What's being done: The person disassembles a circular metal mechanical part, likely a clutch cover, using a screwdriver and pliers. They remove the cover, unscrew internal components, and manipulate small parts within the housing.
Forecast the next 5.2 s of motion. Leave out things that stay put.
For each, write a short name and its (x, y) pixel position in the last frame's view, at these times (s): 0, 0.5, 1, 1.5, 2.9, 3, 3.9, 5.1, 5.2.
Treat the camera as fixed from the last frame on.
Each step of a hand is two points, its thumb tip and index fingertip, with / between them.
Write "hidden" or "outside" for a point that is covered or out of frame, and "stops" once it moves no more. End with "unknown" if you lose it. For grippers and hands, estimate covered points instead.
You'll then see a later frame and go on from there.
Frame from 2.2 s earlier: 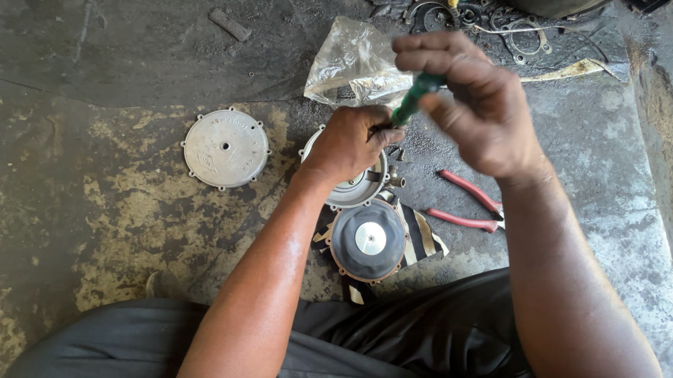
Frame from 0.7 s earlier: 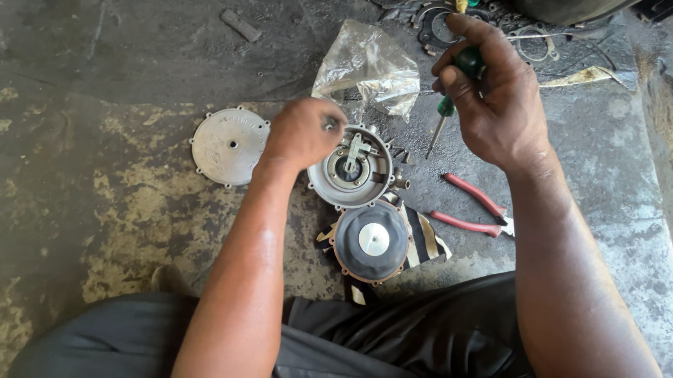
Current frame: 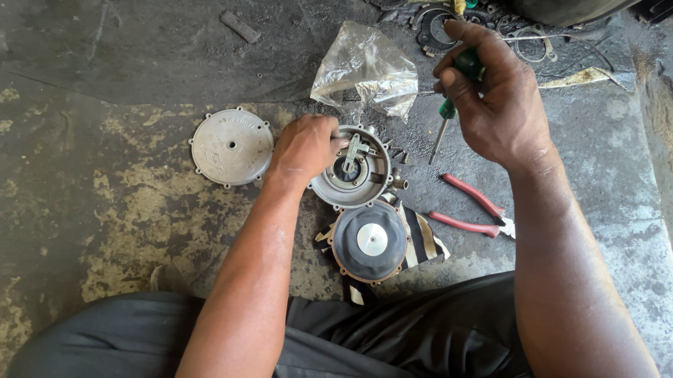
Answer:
green-handled screwdriver: (450, 105) (457, 100) (363, 147) (371, 144) (442, 129) (437, 138) (383, 119) stops
small metal lever: (355, 150) (355, 150) (351, 151) (354, 156) (422, 143) (419, 158) (409, 169) stops
left hand: (345, 142)/(332, 141) (315, 146)/(326, 140) (320, 157)/(327, 148) (321, 148)/(316, 126) (323, 143)/(325, 131) (322, 144)/(324, 131) (371, 156)/(372, 145) (374, 214)/(360, 120) (375, 213)/(363, 120)
right hand: (441, 71)/(450, 26) (437, 86)/(428, 52) (363, 162)/(356, 142) (357, 153)/(358, 138) (421, 145)/(421, 135) (421, 155)/(419, 144) (410, 66)/(401, 100) (394, 55)/(384, 101) (394, 58)/(388, 112)

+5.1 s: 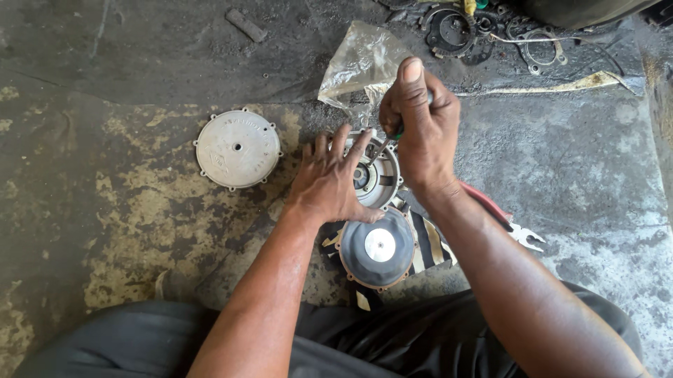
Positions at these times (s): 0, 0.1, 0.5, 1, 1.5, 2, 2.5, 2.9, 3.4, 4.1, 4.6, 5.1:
green-handled screwdriver: (395, 134) (394, 132) (387, 122) (384, 120) (368, 121) (364, 123) (367, 126) (378, 124) (363, 133) (373, 120) (363, 130) (365, 126)
left hand: (379, 224)/(367, 127) (379, 224)/(370, 128) (378, 211)/(372, 134) (379, 160)/(379, 157) (361, 155)/(361, 147) (360, 154)/(360, 146) (345, 143)/(343, 137) (344, 147)/(347, 150) (340, 144)/(344, 141) (332, 153)/(326, 158) (341, 179)/(327, 161) (342, 181)/(324, 159)
right hand: (415, 69)/(400, 114) (415, 71)/(403, 126) (391, 78)/(390, 94) (400, 125)/(378, 94) (374, 108)/(359, 75) (372, 110)/(358, 76) (387, 78)/(366, 121) (399, 86)/(385, 112) (363, 126)/(359, 110) (355, 140)/(353, 74) (347, 145)/(346, 88) (347, 140)/(352, 87)

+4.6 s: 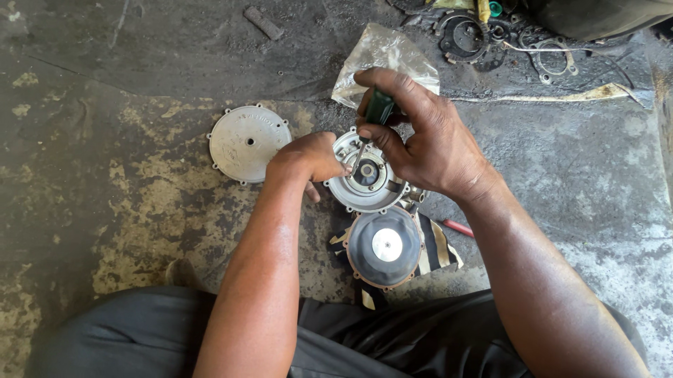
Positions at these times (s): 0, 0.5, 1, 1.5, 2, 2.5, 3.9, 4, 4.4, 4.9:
green-handled screwdriver: (373, 119) (375, 116) (365, 155) (369, 155) (366, 156) (380, 142) (417, 131) (419, 133) (425, 156) (420, 148)
round open metal housing: (366, 172) (366, 172) (363, 172) (365, 175) (368, 173) (367, 169) (370, 154) (370, 154) (376, 156) (376, 159)
left hand: (349, 171)/(336, 153) (350, 173)/(333, 151) (350, 145)/(329, 151) (344, 153)/(335, 141) (349, 145)/(331, 146) (355, 147)/(336, 130) (372, 214)/(383, 167) (373, 214)/(382, 167) (374, 214)/(381, 117) (372, 216)/(381, 123)
right hand: (357, 133)/(358, 77) (357, 129)/(363, 77) (361, 137)/(367, 133) (376, 122)/(369, 157) (374, 160)/(358, 138) (363, 177)/(372, 111) (401, 139)/(421, 97) (400, 144)/(424, 102) (458, 117)/(434, 140) (424, 130)/(422, 138)

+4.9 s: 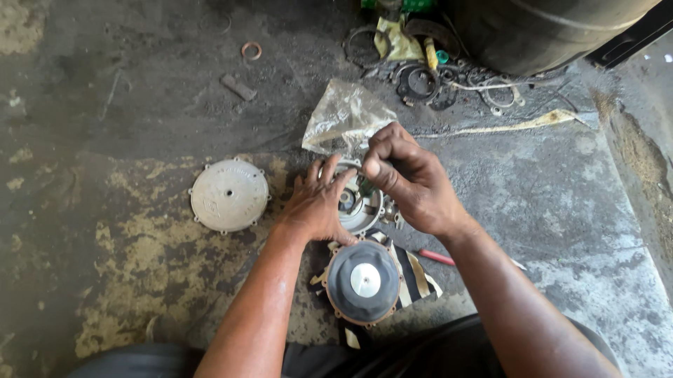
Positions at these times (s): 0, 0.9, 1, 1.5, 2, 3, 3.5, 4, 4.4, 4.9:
green-handled screwdriver: (366, 185) (368, 182) (368, 180) (374, 186) (367, 183) (373, 168) (366, 178) (372, 165) (372, 158) (373, 155)
left hand: (351, 251)/(350, 167) (369, 208)/(368, 201) (373, 208)/(362, 195) (373, 201)/(369, 199) (372, 205)/(368, 194) (375, 199)/(367, 195) (371, 196)/(366, 191) (370, 196)/(370, 195) (362, 184)/(370, 175) (357, 187)/(367, 175)
right hand: (364, 170)/(369, 176) (384, 181)/(370, 168) (379, 196)/(368, 173) (367, 190)/(356, 165) (367, 187)/(361, 163) (376, 178)/(368, 142) (369, 179)/(361, 156) (372, 168)/(360, 129) (368, 157)/(366, 116) (361, 161)/(363, 118)

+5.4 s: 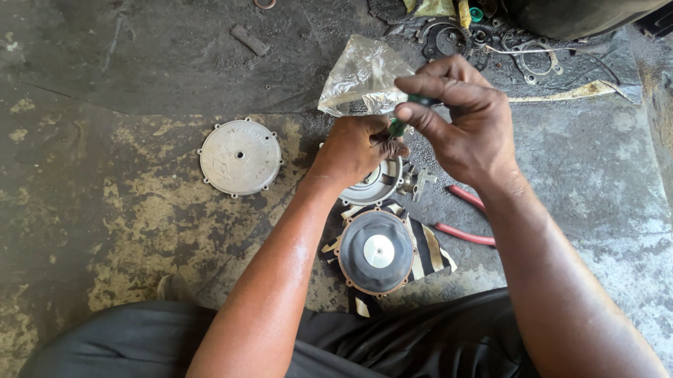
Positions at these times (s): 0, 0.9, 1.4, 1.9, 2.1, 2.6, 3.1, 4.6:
green-handled screwdriver: (400, 124) (410, 119) (407, 116) (398, 113) (379, 102) (373, 105) stops
left hand: (406, 149)/(393, 144) (410, 142)/(412, 126) (406, 143)/(405, 140) (404, 144)/(382, 139) (386, 132)/(366, 125) (381, 137)/(359, 130) (382, 137)/(359, 128) (383, 127)/(383, 123)
right hand: (394, 115)/(393, 82) (429, 105)/(427, 55) (417, 111)/(405, 76) (402, 119)/(394, 81) (382, 103)/(376, 61) (371, 99)/(367, 58) (369, 99)/(368, 59) (388, 100)/(377, 66)

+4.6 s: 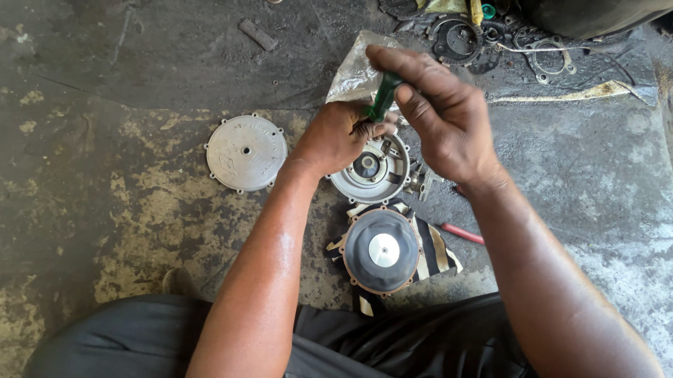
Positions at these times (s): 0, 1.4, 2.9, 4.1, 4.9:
green-handled screwdriver: (382, 103) (388, 102) (382, 118) (369, 131) (375, 130)
left hand: (392, 126)/(392, 121) (390, 139)/(371, 131) (383, 163)/(358, 145) (377, 163)/(379, 151) (378, 167)/(373, 153)
right hand: (399, 98)/(388, 63) (382, 108)/(389, 75) (383, 104)/(381, 70) (385, 128)/(370, 105) (393, 124)/(379, 80)

